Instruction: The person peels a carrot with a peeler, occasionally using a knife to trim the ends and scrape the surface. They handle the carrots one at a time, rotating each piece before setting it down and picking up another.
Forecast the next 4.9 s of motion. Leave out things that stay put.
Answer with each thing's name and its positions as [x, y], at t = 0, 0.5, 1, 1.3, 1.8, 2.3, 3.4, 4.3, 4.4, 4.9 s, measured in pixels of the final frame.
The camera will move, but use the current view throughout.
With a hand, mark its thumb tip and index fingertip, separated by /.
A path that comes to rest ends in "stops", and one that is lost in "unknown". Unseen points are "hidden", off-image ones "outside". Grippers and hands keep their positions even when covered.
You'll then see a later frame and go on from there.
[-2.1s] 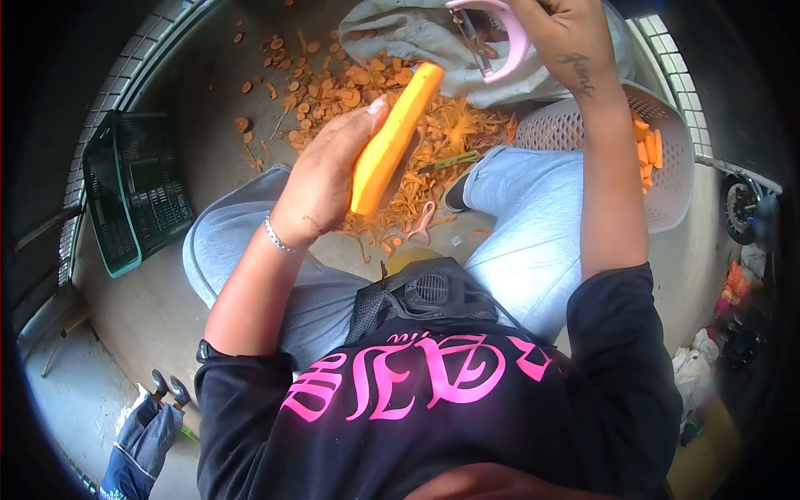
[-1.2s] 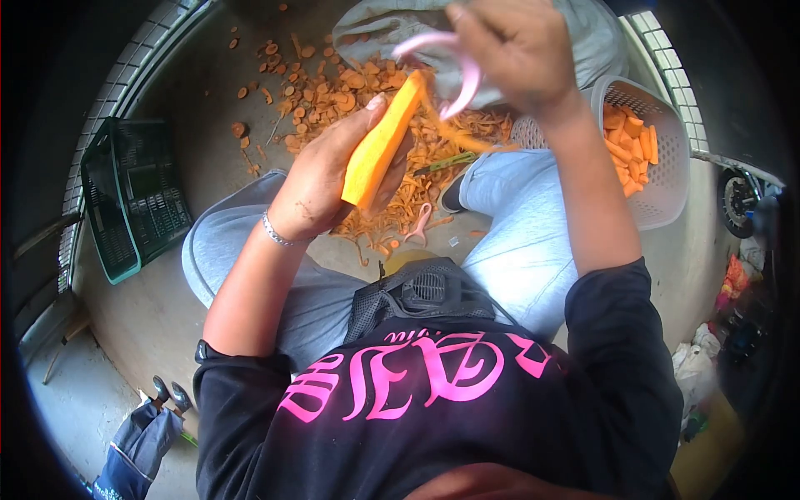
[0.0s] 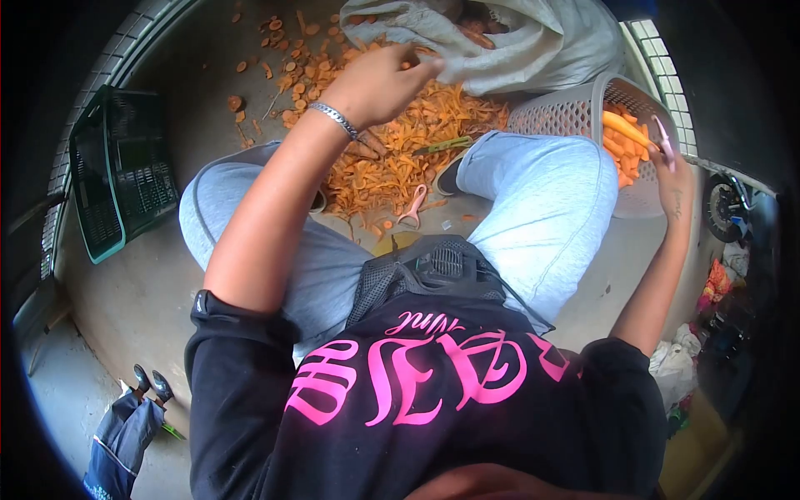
pink Y-shaped peeler: [665, 144] [454, 72] [431, 103] stops
thick blemished carrot: [371, 142] [375, 143] [386, 107] [398, 74] outside [435, 28] [425, 31] [410, 3] [411, 1] [385, 0]
green-handled knife: [441, 146] [441, 146] [428, 148] [428, 152] outside outside outside [460, 0] outside [489, 18]
left hand: [440, 67]/[411, 67] [378, 119]/[369, 135] [372, 137]/[350, 132] [388, 131]/[369, 124] [430, 9]/outside [449, 53]/[441, 28] [436, 57]/[432, 35] [404, 22]/outside [411, 21]/outside outside
right hand: [648, 149]/[654, 137] [467, 80]/[470, 78] [449, 146]/[454, 136] [447, 150]/[451, 143] outside [454, 37]/[455, 35] [430, 54]/[439, 26] [404, 18]/[422, 41] [403, 9]/[416, 41] outside/[436, 20]

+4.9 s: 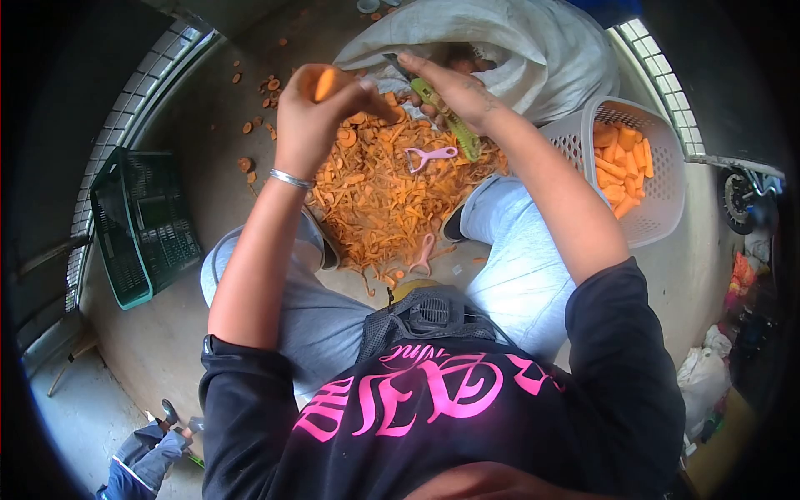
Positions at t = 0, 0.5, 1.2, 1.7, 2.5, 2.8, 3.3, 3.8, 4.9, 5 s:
pink Y-shaped peeler: [429, 156] [429, 156] [429, 156] [429, 156] [420, 149] [421, 54] [385, 112] [423, 69] [434, 57] [420, 81]
thick blemished carrot: [340, 92] [383, 81] [368, 87] [362, 95] [385, 112] [371, 119] [371, 136] [380, 138] [369, 135] [370, 133]
green-handled knife: [432, 102] [439, 122] [416, 107] [439, 163] [426, 201] stops
left hand: [362, 79]/[343, 77] [381, 93]/[372, 103] [379, 97]/[352, 94] [372, 97]/[342, 112] [378, 83]/[395, 102] [361, 88]/[382, 105] [356, 113]/[389, 112] [362, 111]/[389, 128] [356, 105]/[388, 120] [357, 103]/[386, 118]
right hand: [402, 56]/[402, 90] [415, 38]/[410, 85] [394, 49]/[424, 97] [381, 119]/[402, 146] [429, 153]/[428, 144] [436, 52]/[437, 55] [376, 88]/[404, 93] [417, 49]/[442, 60] [428, 25]/[449, 34] [407, 47]/[428, 54]

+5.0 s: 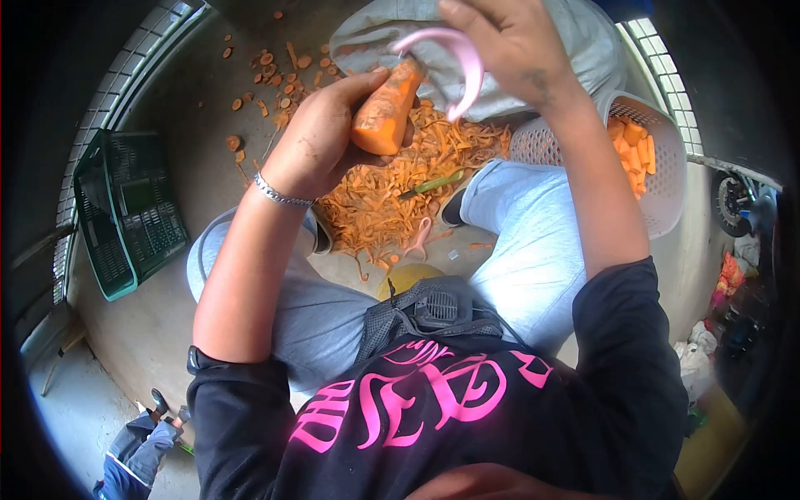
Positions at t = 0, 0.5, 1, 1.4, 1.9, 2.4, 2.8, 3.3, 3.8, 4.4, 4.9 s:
pink Y-shaped peeler: [455, 54] [449, 71] [434, 95] [440, 108] [455, 83] [465, 72] [457, 69] [449, 130] [479, 43] [481, 67] [447, 109]
thick blemished carrot: [388, 107] [396, 126] [387, 116] [394, 131] [394, 120] [395, 134] [388, 117] [396, 131] stops
left hand: [375, 72]/[405, 92] [380, 84]/[411, 102] [374, 68]/[411, 86] [384, 80]/[413, 99] [378, 74]/[421, 95] [380, 81]/[421, 106] [373, 70]/[419, 98] [383, 82]/[420, 99] [381, 78]/[420, 111] [378, 78]/[419, 115] [385, 80]/[418, 96]
right hand: [445, 14]/[465, 25] [431, 38]/[460, 38] [420, 46]/[448, 54] [416, 54]/[444, 61] [438, 33]/[464, 46] [444, 26]/[474, 43] [442, 23]/[469, 38] [420, 72]/[439, 74] [469, 2]/[486, 20] [454, 20]/[478, 36] [433, 55]/[460, 63]

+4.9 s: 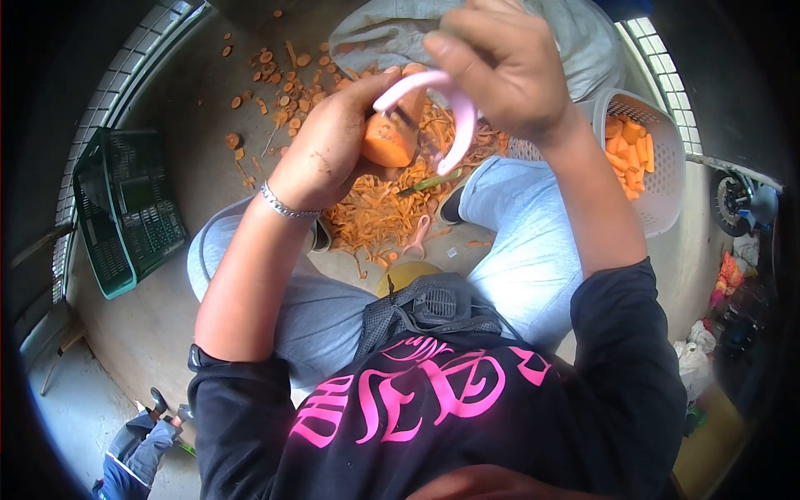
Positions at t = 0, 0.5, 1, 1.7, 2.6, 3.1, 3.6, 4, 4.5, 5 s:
pink Y-shaped peeler: [444, 97] [469, 45] [432, 109] [460, 65] [439, 104] [470, 30] [432, 116] [452, 77] [438, 118] [451, 73]
thick blemished carrot: [395, 122] [400, 132] [393, 125] [388, 117] [388, 122] [396, 131] [392, 129] [397, 138] [390, 139] [396, 150]
left hand: [384, 76]/[417, 93] [379, 81]/[418, 109] [385, 80]/[415, 96] [377, 74]/[421, 98] [375, 74]/[409, 84] [376, 78]/[421, 96] [390, 82]/[425, 100] [384, 82]/[422, 105] [394, 81]/[428, 96] [389, 91]/[423, 112]
right hand: [431, 51]/[458, 59] [463, 8]/[489, 24] [423, 60]/[448, 68] [451, 21]/[469, 37] [432, 52]/[444, 65] outside/[495, 20] [427, 65]/[452, 74] [444, 35]/[466, 53] [430, 66]/[448, 79] [448, 33]/[464, 45]

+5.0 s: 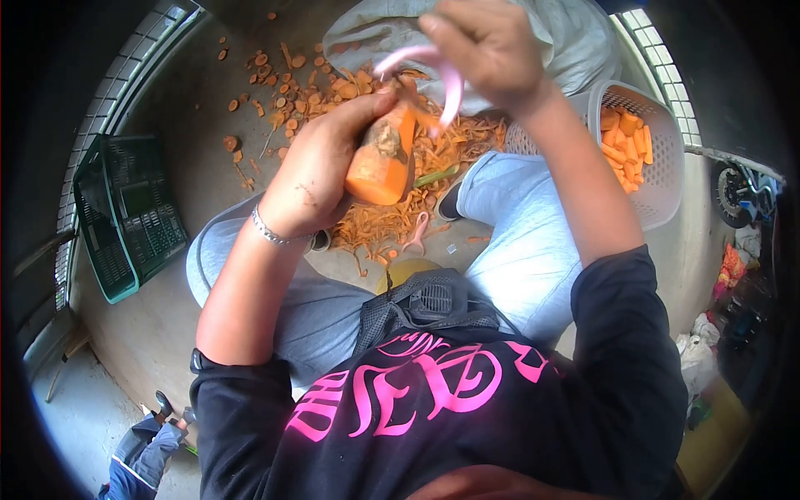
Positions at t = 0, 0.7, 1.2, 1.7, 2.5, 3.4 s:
pink Y-shaped peeler: [435, 67] [414, 114] [418, 105] [425, 107] [437, 36] [411, 118]
thick blemished carrot: [384, 146] [378, 132] [380, 135] [376, 126] [381, 137] [378, 133]
left hand: [374, 89]/[410, 108] [371, 73]/[408, 90] [363, 82]/[396, 91] [364, 65]/[408, 83] [365, 84]/[402, 113] [368, 80]/[400, 98]
right hand: [429, 28]/[448, 39] [401, 67]/[416, 74] [407, 54]/[427, 67] [415, 60]/[425, 66] [441, 1]/[462, 21] [401, 69]/[413, 74]

